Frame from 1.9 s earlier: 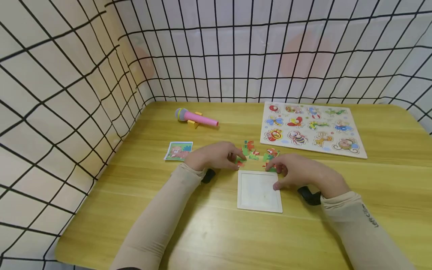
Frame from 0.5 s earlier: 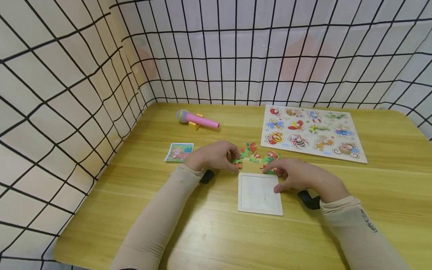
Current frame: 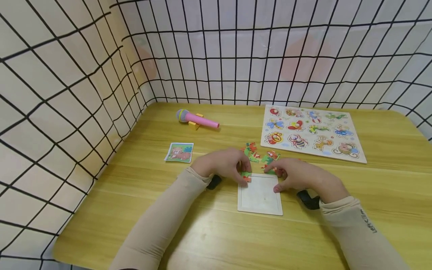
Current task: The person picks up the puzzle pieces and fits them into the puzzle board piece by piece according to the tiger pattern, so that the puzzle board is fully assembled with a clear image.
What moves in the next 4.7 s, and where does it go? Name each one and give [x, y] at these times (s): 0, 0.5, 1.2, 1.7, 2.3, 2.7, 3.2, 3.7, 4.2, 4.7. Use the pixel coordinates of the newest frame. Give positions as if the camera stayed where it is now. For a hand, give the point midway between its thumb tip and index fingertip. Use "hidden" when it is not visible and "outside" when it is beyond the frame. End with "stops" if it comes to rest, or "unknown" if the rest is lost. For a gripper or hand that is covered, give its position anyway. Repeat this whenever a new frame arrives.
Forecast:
left hand: [251, 180] [252, 183] [253, 184] [253, 184] [254, 173] [243, 154] [242, 155] [244, 154] stops

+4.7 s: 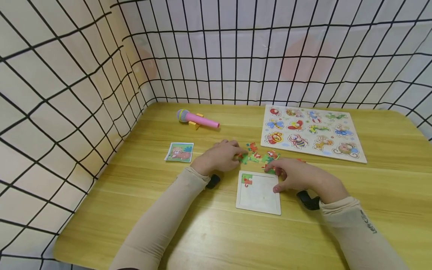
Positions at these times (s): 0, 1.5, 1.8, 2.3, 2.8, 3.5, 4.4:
mostly green edge puzzle piece: [244, 158] [259, 178] stops
left hand: [246, 156] [256, 179] [256, 171] [259, 177] [258, 177] [258, 176] [246, 176]
right hand: [270, 181] [271, 181] [270, 181] [271, 181] [270, 181] [270, 181] [286, 170]

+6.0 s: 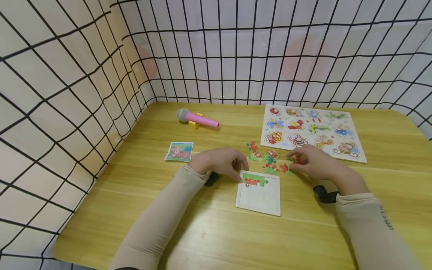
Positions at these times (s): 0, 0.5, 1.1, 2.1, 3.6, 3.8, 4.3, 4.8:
tiger cheek edge puzzle piece: [273, 154] [272, 155] [274, 158] [275, 160] [254, 181] [252, 184] stops
right hand: [289, 162] [278, 160] [278, 164] [276, 157] [259, 180] [256, 182] stops

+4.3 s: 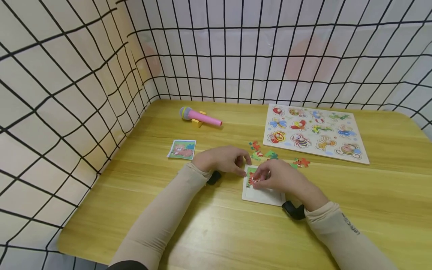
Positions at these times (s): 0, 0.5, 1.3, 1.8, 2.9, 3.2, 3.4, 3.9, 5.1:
right hand: [256, 183] [257, 184] [258, 187] [257, 185] [291, 168] [302, 165] stops

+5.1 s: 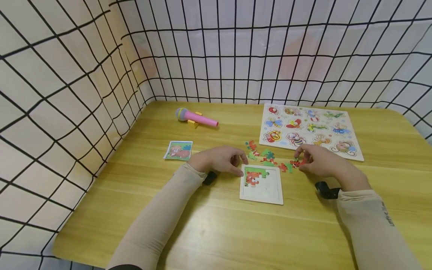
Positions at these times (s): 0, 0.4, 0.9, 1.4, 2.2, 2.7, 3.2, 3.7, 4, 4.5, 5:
orange tiger face puzzle piece: [298, 163] [299, 165] [299, 161] [288, 165] [265, 182] [262, 180] stops
right hand: [298, 163] [300, 163] [300, 162] [289, 162] [266, 177] [264, 177] [263, 180] stops

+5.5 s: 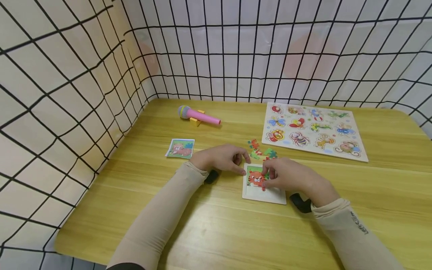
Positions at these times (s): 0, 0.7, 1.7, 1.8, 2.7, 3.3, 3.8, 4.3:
light green corner puzzle piece: [256, 155] [256, 155] [250, 155] [248, 154] [249, 166] [251, 189] stops
left hand: [250, 168] [250, 168] [251, 155] [250, 155] [249, 166] [252, 186] stops

